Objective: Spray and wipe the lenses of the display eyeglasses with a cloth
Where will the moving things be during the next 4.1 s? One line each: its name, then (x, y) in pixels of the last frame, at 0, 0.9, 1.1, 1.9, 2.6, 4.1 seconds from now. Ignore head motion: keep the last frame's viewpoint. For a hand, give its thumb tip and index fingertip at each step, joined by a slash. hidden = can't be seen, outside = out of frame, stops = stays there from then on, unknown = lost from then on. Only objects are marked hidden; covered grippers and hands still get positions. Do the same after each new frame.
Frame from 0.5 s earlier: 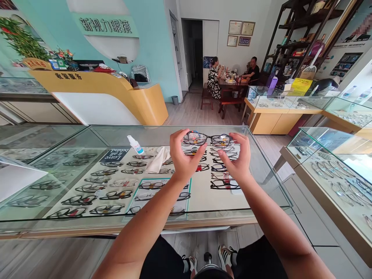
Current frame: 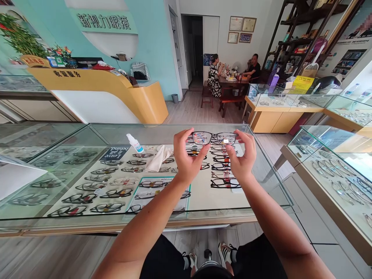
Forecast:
dark eyeglasses with blue temple tips: (214, 138) (213, 120) (216, 113) (217, 125) (216, 122) (215, 126)
left hand: (208, 144)/(194, 130) (204, 129)/(187, 110) (205, 123)/(188, 104) (207, 137)/(190, 119) (206, 133)/(193, 117) (210, 134)/(193, 120)
right hand: (227, 145)/(233, 132) (225, 130)/(233, 112) (228, 124)/(241, 100) (231, 135)/(240, 117) (227, 134)/(239, 115) (224, 135)/(232, 121)

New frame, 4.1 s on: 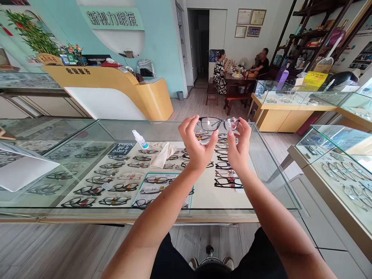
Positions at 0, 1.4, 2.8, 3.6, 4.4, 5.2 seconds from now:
left hand: (215, 132)/(198, 117) (218, 131)/(199, 117) (217, 131)/(198, 120) (216, 131)/(200, 117) (218, 131)/(202, 118) (221, 133)/(213, 116)
right hand: (230, 133)/(238, 118) (231, 133)/(239, 119) (243, 125)/(235, 121) (244, 126)/(241, 122) (244, 125)/(237, 124) (230, 130)/(227, 133)

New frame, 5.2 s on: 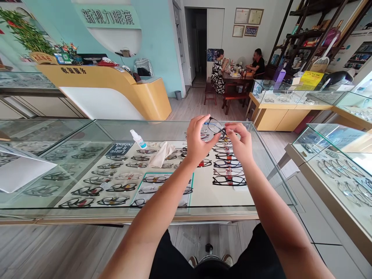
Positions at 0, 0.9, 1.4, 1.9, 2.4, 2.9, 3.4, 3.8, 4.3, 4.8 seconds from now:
dark eyeglasses with blue temple tips: (219, 129) (218, 129) (218, 126) (216, 128) (198, 173) (197, 174) (195, 171) stops
round dark eyeglasses with red tag: (203, 163) (203, 163) (203, 163) (203, 163) (203, 163) (203, 163) (203, 163) (201, 163) (222, 137) (214, 136)
left hand: (218, 132)/(210, 116) (215, 133)/(206, 117) (220, 134)/(221, 135) (215, 132)/(214, 136) (194, 171)/(194, 174) (192, 171)/(193, 174) (192, 168)/(193, 166) (194, 161)/(196, 161) (213, 140)/(208, 141) (213, 137)/(208, 139)
right hand: (228, 129)/(225, 132) (223, 131)/(222, 135) (223, 131)/(220, 132) (232, 130)/(226, 130) (236, 122)/(241, 136) (237, 121)/(243, 136) (237, 121)/(243, 136) (234, 127)/(242, 136) (232, 129)/(227, 132) (215, 138)/(215, 140)

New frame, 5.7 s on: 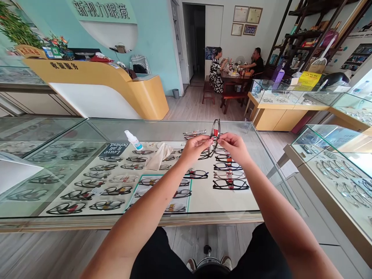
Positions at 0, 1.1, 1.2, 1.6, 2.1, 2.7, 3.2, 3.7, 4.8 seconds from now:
round dark eyeglasses with red tag: (214, 138) (196, 127) (197, 126) (205, 129) (207, 128) (210, 130) (212, 132) (219, 134) (221, 131)
small white spray bottle: (134, 140) (134, 140) (134, 140) (134, 140) (134, 140) (134, 140) (134, 140) (134, 140) (177, 130)
left hand: (214, 140)/(213, 139) (197, 127)/(196, 128) (199, 128)/(197, 129) (206, 134)/(204, 132) (208, 135)/(206, 134) (212, 139)/(210, 138) (216, 143)/(205, 135) (161, 125)/(152, 119) (171, 116)/(180, 127)
right hand: (216, 140)/(219, 143) (216, 142)/(221, 149) (211, 150)/(218, 157) (212, 153)/(203, 136) (222, 139)/(221, 119) (215, 142)/(213, 137) (209, 150)/(207, 143) (213, 145)/(209, 140) (217, 142)/(213, 140)

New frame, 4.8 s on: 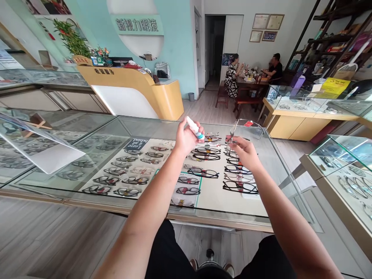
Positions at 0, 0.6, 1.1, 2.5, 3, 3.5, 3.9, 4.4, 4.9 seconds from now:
round dark eyeglasses with red tag: (234, 133) (225, 143) (224, 143) (234, 135) (234, 136) (234, 135) (234, 136) stops
small white spray bottle: (195, 129) (212, 141) (212, 140) (162, 127) (163, 130) (164, 133) stops
off-white cleaning cloth: (177, 152) (177, 152) (177, 152) (177, 152) (177, 152) (177, 152) (177, 152) (179, 139) (202, 140)
left hand: (190, 117)/(197, 127) (215, 131)/(215, 144) (214, 131)/(215, 143) (170, 128)/(166, 125) unknown
right hand: (230, 143)/(226, 142) (226, 149)/(218, 149) (225, 149)/(218, 150) (236, 142)/(231, 140) (236, 142)/(233, 140) (236, 143)/(234, 140) (235, 143)/(233, 142) (234, 143)/(231, 143) (234, 144)/(229, 144)

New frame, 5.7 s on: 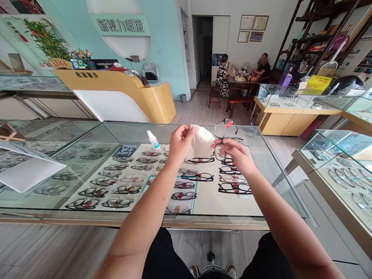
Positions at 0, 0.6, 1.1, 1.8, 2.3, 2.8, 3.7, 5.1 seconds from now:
round dark eyeglasses with red tag: (221, 139) (215, 144) (216, 145) (215, 147) (215, 148) (216, 148) (216, 148) (213, 151)
off-white cleaning cloth: (202, 142) (203, 142) (218, 137) (220, 139) (214, 141) (214, 141) (213, 142) (210, 143)
left hand: (198, 126)/(194, 132) (196, 127)/(193, 134) (215, 138)/(208, 142) (215, 137)/(207, 135) (217, 141)/(217, 141) (218, 145)/(216, 137) (221, 147)/(216, 139) (217, 138)/(212, 147)
right hand: (224, 148)/(218, 147) (217, 151)/(210, 153) (214, 147)/(216, 158) (213, 148)/(211, 159) (217, 151)/(214, 161) (218, 150)/(214, 160) (218, 148)/(214, 160) (214, 152)/(209, 163)

